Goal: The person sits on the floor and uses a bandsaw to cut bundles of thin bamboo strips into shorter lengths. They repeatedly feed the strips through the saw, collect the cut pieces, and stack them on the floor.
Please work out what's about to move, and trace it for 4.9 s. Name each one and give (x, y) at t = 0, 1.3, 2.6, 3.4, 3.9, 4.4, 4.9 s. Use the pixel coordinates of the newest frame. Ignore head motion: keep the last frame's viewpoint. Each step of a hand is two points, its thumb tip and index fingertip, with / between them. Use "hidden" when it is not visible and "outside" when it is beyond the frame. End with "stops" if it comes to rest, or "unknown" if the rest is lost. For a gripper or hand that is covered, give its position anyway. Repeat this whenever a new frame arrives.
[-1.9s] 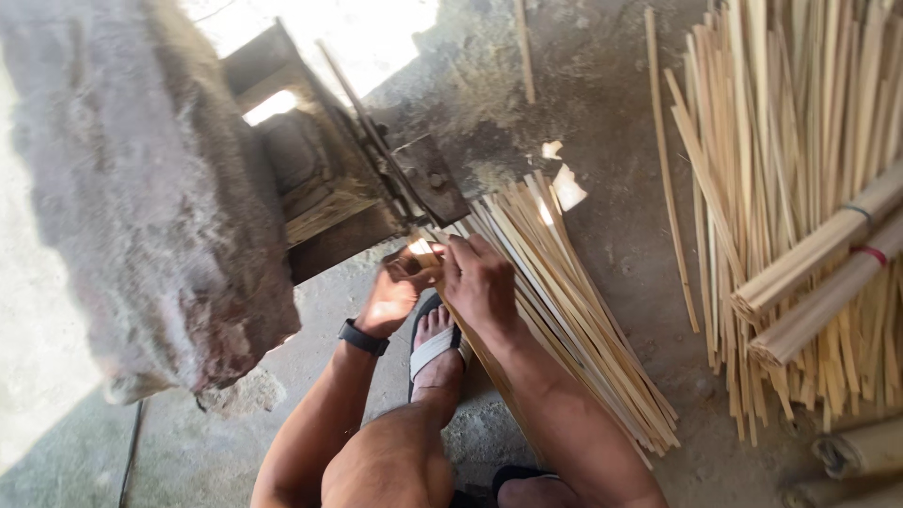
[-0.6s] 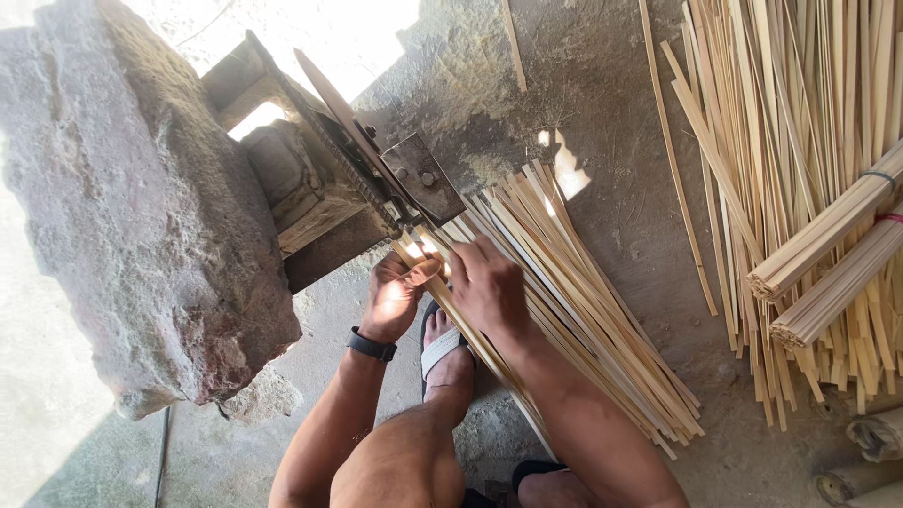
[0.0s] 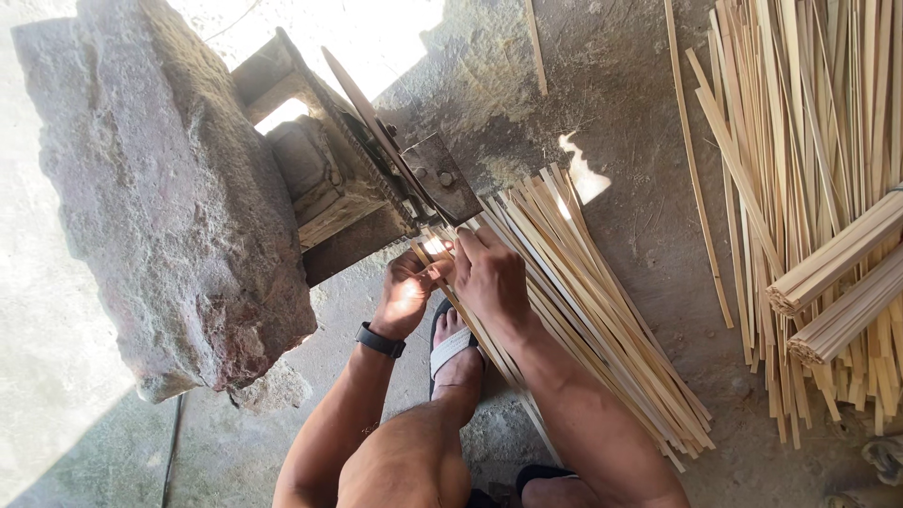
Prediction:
bunch of loose bamboo strips: (587, 310) (587, 310) (587, 310) (587, 310) (587, 310) (576, 302) (576, 332)
left hand: (445, 264)/(449, 253) (447, 266)/(454, 250) (450, 262)/(454, 255) (454, 266)/(456, 257) (451, 257)/(460, 249) (528, 339)/(531, 327) (570, 328)/(564, 328)
right hand: (456, 243)/(458, 239) (484, 268)/(487, 262) (503, 295)/(509, 276) (502, 293)/(508, 274) (460, 250)/(463, 237) (562, 330)/(630, 275) (569, 370)/(600, 340)

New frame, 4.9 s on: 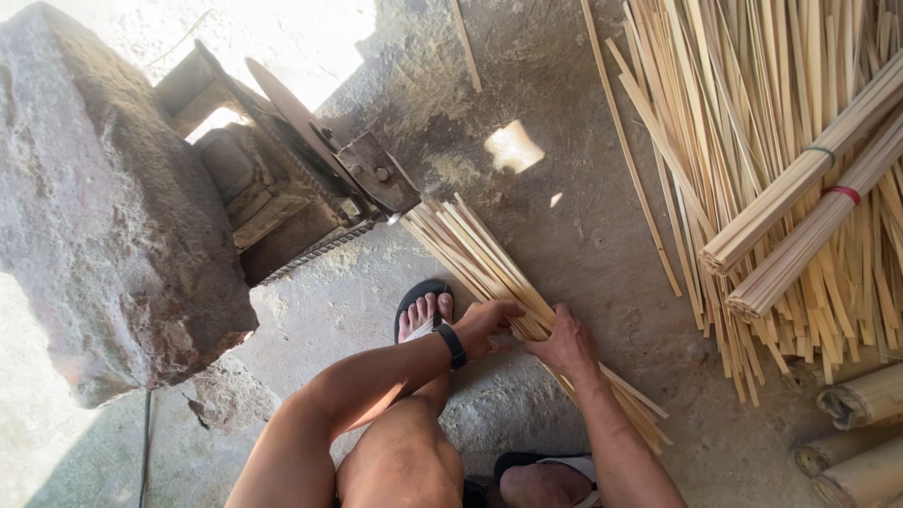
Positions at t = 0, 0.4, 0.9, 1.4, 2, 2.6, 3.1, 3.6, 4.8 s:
bunch of loose bamboo strips: (525, 310) (520, 324) (571, 293) (740, 449) (705, 440) outside outside outside hidden
bamboo strip bundle with red tie: (838, 199) (838, 199) (838, 199) (838, 199) (838, 199) (838, 199) (838, 199) (838, 199) (861, 183)
red string: (842, 192) (842, 192) (842, 192) (842, 192) (842, 192) (842, 192) (842, 192) (842, 192) (873, 186)
left hand: (519, 308)/(517, 310) (529, 313)/(525, 313) (603, 295)/(586, 274) (792, 428)/(798, 305) (750, 452)/(751, 403) outside outside (714, 380)/(708, 353) (547, 342)/(545, 322)
right hand: (523, 349)/(552, 318) (520, 363)/(534, 334) (558, 347)/(567, 306) (611, 424)/(642, 328) (564, 375)/(593, 317) outside/(815, 493) outside outside (780, 260)/(770, 270)

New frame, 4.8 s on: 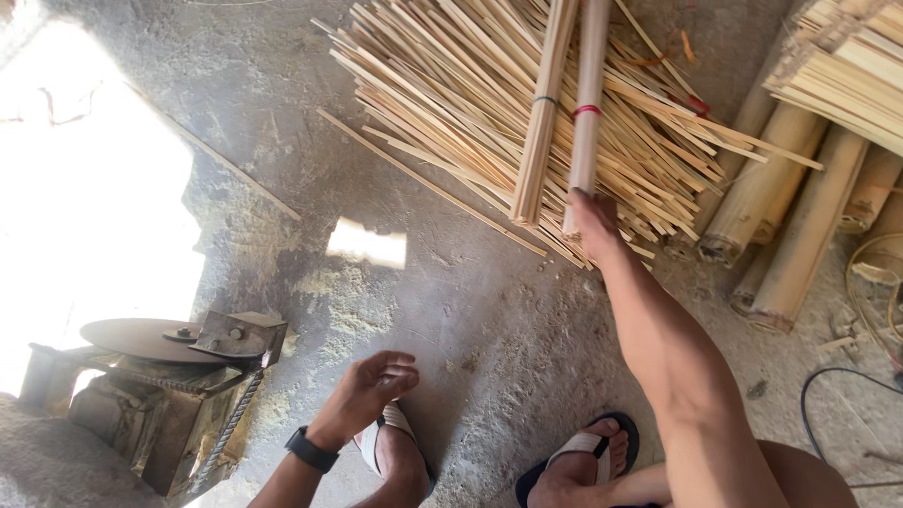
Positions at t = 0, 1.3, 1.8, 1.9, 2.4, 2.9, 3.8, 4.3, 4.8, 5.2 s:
bamboo strip bundle with red tie: (587, 110) (325, 301) (340, 318) (327, 324) (178, 335) (348, 340) (379, 398) (361, 400) (344, 403) (352, 406)
red string: (587, 110) (331, 344) (378, 321) (389, 321) (472, 272) (632, 206) hidden hidden hidden hidden
left hand: (410, 380)/(412, 363) (319, 290)/(331, 293) (325, 317)/(336, 315) (304, 325)/(325, 327) (139, 325)/(184, 328) (335, 333)/(349, 333) (288, 383)/(287, 374) (281, 391)/(294, 372) (284, 388)/(291, 374) (281, 387)/(285, 377)
right hand: (567, 197)/(573, 205) (345, 336)/(355, 332) (433, 284)/(424, 293) (442, 281)/(432, 290) (566, 241)/(557, 251) (423, 374)/(413, 311) (373, 415)/(376, 379) (321, 379)/(326, 375) (264, 373)/(271, 373) (298, 379)/(297, 362)

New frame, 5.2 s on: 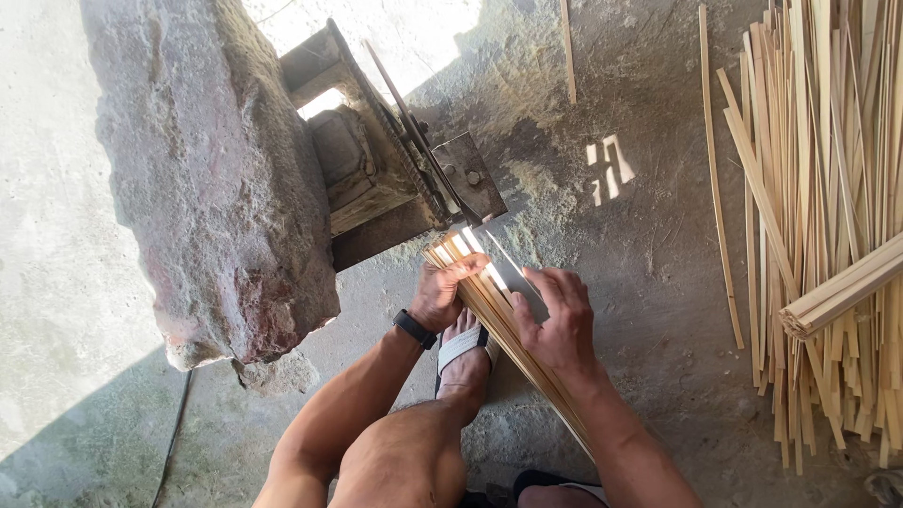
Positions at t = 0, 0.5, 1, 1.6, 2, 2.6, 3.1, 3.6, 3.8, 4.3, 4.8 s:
right hand: (521, 290)/(532, 274) (483, 247)/(485, 248) (511, 287)/(514, 278) (521, 275)/(524, 262) (513, 290)/(513, 289) (479, 240)/(484, 245) (509, 270)/(510, 261) (523, 282)/(527, 267) (512, 291)/(514, 280) (493, 257)/(495, 252) (508, 271)/(511, 262)

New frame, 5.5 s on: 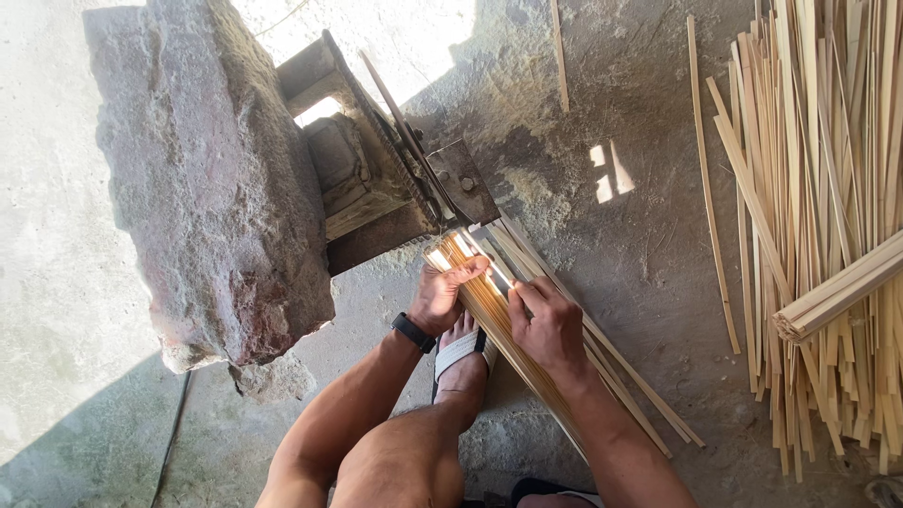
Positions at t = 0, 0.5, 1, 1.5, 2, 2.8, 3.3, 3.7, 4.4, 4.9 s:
right hand: (513, 289)/(515, 279) (493, 263)/(495, 255) (496, 267)/(498, 258) (515, 298)/(528, 277) (477, 249)/(480, 241) (512, 274)/(515, 271) (506, 270)/(509, 267) (495, 267)/(496, 257) (508, 279)/(510, 273) (514, 277)/(516, 267)

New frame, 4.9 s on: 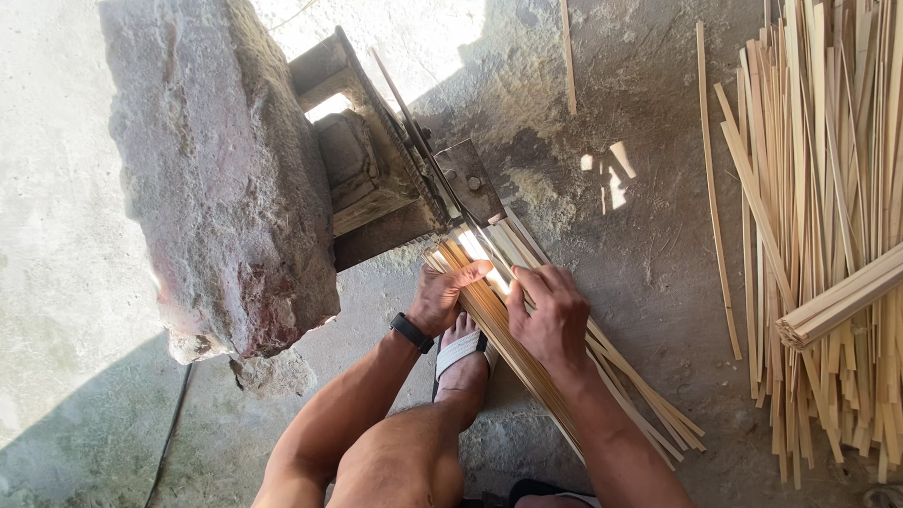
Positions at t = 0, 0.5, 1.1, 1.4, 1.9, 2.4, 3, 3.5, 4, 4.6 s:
right hand: (517, 277)/(519, 267) (487, 251)/(491, 253) (503, 270)/(506, 263) (485, 249)/(489, 257) (498, 265)/(503, 265) (518, 303)/(531, 283) (516, 300)/(522, 299) (516, 306)/(517, 298) (513, 288)/(517, 275) (523, 294)/(525, 281)

